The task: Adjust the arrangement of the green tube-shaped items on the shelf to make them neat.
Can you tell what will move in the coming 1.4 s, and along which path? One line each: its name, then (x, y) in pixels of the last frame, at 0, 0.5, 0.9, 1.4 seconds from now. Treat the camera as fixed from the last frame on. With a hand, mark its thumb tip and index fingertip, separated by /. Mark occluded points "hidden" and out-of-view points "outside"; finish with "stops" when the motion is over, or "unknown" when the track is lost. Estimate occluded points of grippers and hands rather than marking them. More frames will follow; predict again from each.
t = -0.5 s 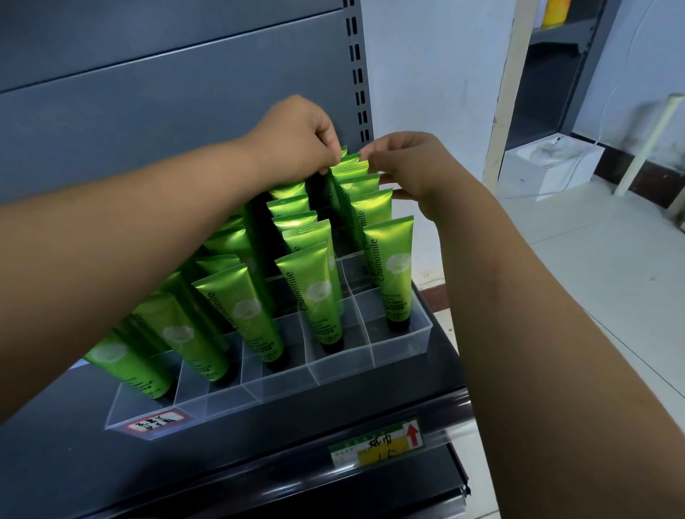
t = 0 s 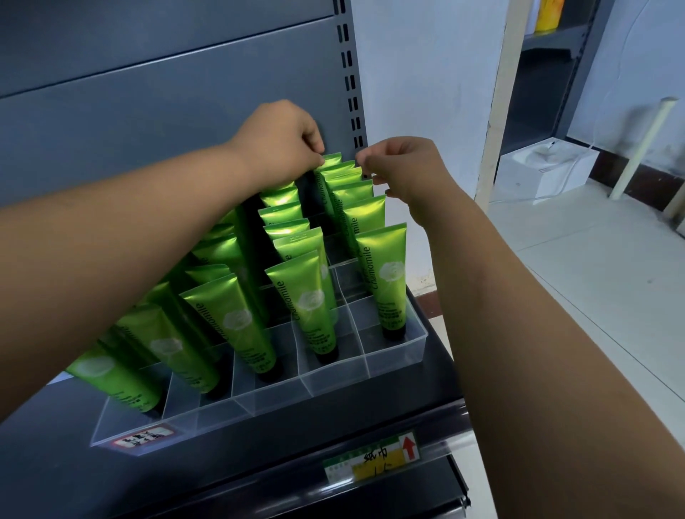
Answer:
left hand: (317, 159)/(321, 153) (314, 153)/(324, 158) (320, 156)/(325, 156) (243, 134)/(253, 140)
right hand: (368, 163)/(363, 165) (348, 174)/(344, 171) (353, 172)/(349, 169) (363, 115)/(355, 129)

